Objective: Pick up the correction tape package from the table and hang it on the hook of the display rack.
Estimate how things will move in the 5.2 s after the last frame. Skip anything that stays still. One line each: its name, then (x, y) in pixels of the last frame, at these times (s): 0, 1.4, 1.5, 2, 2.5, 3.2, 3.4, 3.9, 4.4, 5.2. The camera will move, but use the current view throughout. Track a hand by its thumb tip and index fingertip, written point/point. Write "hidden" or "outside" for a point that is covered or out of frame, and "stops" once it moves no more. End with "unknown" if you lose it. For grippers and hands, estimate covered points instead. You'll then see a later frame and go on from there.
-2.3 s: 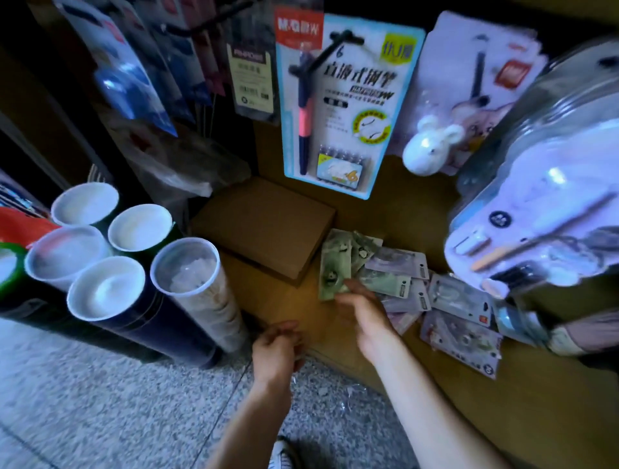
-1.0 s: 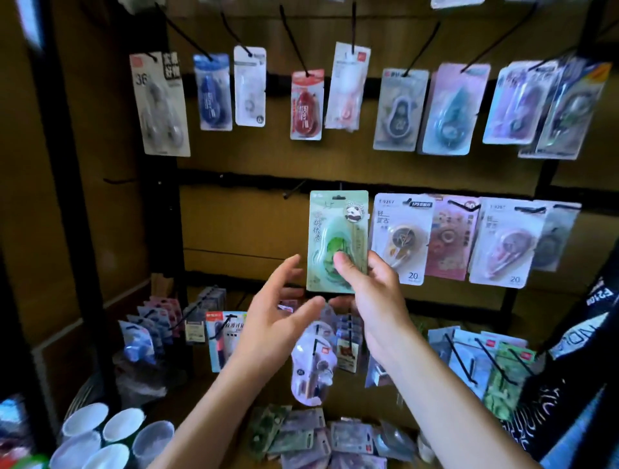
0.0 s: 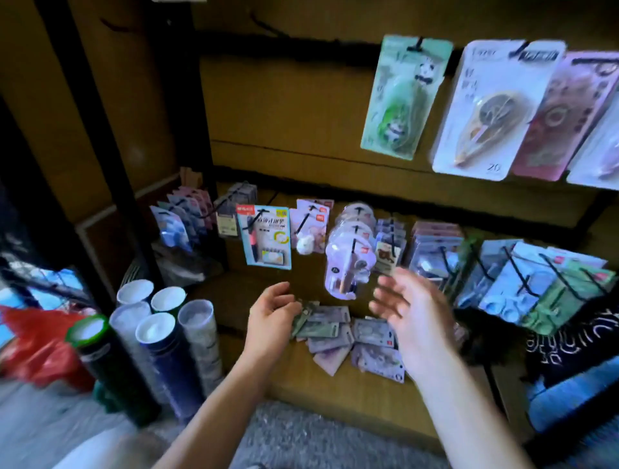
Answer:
green panda correction tape package: (302, 319) (301, 351) (303, 357) (362, 258) (413, 111) (398, 115) (394, 113) (407, 98) stops
left hand: (297, 306)/(292, 286) (313, 374)/(300, 365) (316, 390)/(298, 373) (351, 304)/(342, 263) (349, 220)/(333, 160) (357, 228)/(334, 161) (356, 232)/(339, 167) (317, 261)/(309, 223) (290, 357)/(290, 324) (285, 365)/(284, 347)
right hand: (389, 276)/(389, 272) (323, 363)/(328, 360) (310, 365)/(315, 359) (340, 278)/(345, 262) (405, 126)/(411, 111) (397, 124)/(398, 120) (390, 121)/(388, 131) (380, 191)/(377, 200) (325, 387)/(322, 394) (309, 340)/(315, 309)

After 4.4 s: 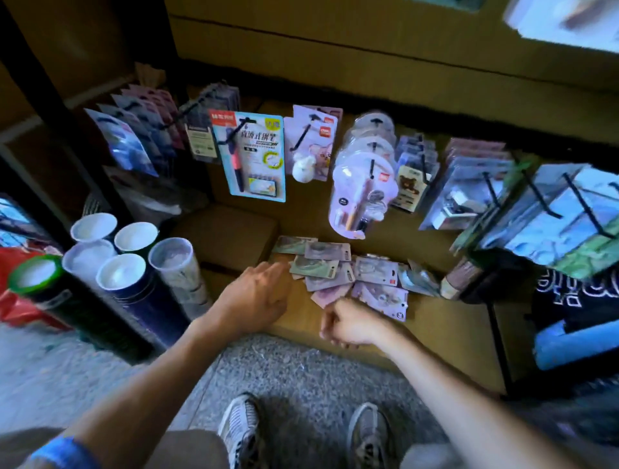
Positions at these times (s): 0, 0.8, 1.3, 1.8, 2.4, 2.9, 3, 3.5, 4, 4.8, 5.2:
mint correction tape package: (314, 268) (314, 268) (307, 268) (298, 291) (329, 214) (380, 149) (382, 124) outside outside outside outside
left hand: (289, 300)/(288, 261) (282, 301)/(281, 282) (285, 303)/(285, 287) (287, 280)/(280, 276) (304, 198)/(305, 209) (281, 142)/(292, 127) (273, 139)/(287, 122) (262, 134)/(273, 121) (263, 141)/(274, 129) (287, 149)/(298, 137) (285, 153)/(294, 142)
right hand: (327, 329)/(325, 336) (308, 274)/(314, 242) (331, 275)/(325, 266) (327, 285)/(320, 276) (324, 233)/(341, 195) (388, 174)/(395, 144) (392, 149)/(395, 117) outside outside outside outside

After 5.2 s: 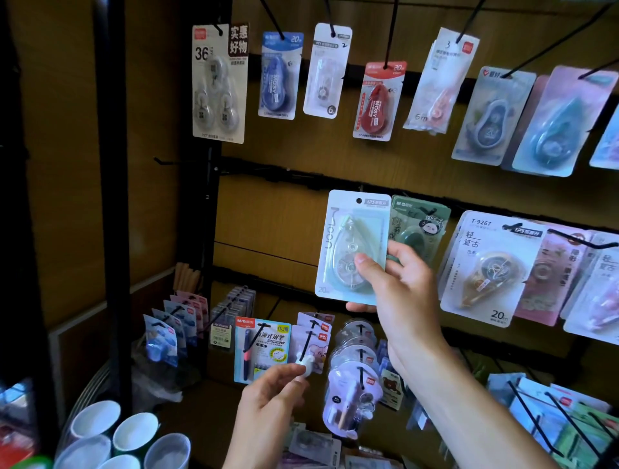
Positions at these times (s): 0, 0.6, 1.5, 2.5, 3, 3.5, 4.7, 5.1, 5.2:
mint correction tape package: (352, 248) (350, 245) (346, 275) (352, 245) (356, 233) stops
left hand: (302, 379)/(310, 372) (305, 381)/(312, 374) (307, 368)/(315, 359) (311, 384)/(317, 375) (307, 380)/(313, 373) outside/(286, 468) outside outside outside
right hand: (359, 257)/(366, 243) (356, 254)/(363, 241) (357, 281)/(358, 270) (361, 245)/(366, 238) (348, 266)/(348, 271) outside outside/(308, 463) outside outside

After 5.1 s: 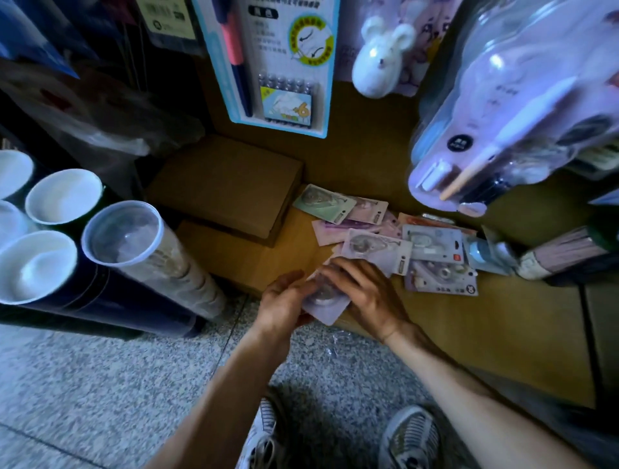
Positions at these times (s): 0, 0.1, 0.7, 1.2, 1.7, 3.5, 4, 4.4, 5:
lavender correction tape package: (327, 294) (329, 293) (311, 285) (301, 308) (368, 306) hidden hidden hidden hidden
lavender correction tape package: (376, 251) (376, 251) (423, 253) hidden hidden hidden hidden hidden hidden
left hand: (321, 283)/(313, 276) (323, 297)/(317, 286) (309, 293)/(302, 283) (291, 327)/(284, 280) (351, 326)/(320, 240) unknown
right hand: (350, 286)/(327, 263) (360, 286)/(337, 253) (411, 256)/(412, 260) (477, 328)/(446, 326) unknown

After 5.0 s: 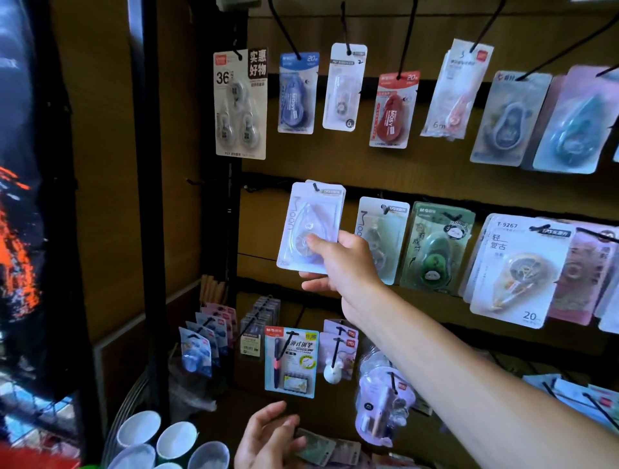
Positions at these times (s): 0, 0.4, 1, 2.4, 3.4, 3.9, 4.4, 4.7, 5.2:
lavender correction tape package: (309, 228) (319, 222) stops
mint correction tape package: (314, 448) (314, 448) (314, 448) outside (374, 286) (373, 251) (372, 237) (377, 229) (377, 229)
left hand: (286, 408)/(287, 394) (296, 442)/(301, 424) outside/(288, 465) outside (312, 377)/(307, 362) (313, 374)/(315, 360) (311, 384)/(316, 373) (310, 413)/(316, 405) outside
right hand: (310, 237)/(310, 235) (317, 232)/(324, 232) outside outside (392, 311)/(395, 294) (382, 268)/(388, 261) (373, 262)/(378, 271) (385, 398)/(382, 392) outside

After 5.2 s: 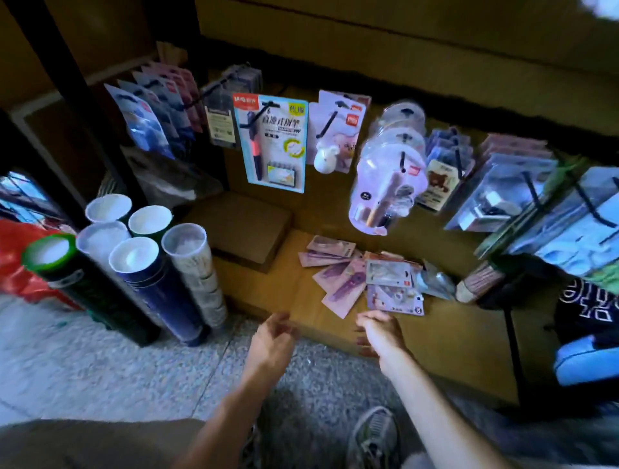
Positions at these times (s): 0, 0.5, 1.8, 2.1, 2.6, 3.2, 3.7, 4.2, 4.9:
pink correction tape package: (331, 247) (331, 247) (334, 242) (263, 290) (292, 210) (332, 124) outside outside outside
left hand: (294, 330)/(291, 316) (278, 294)/(281, 285) (269, 291)/(273, 285) (236, 262)/(238, 248) (266, 186)/(273, 203) (266, 109)/(298, 125) (224, 127)/(258, 127) (237, 133)/(257, 136) (230, 143)/(256, 147)
right hand: (357, 322)/(352, 321) (335, 257)/(336, 243) (331, 280)/(325, 251) (309, 332)/(294, 287) (360, 248)/(353, 183) (337, 187)/(345, 140) outside outside (294, 45)/(294, 58)

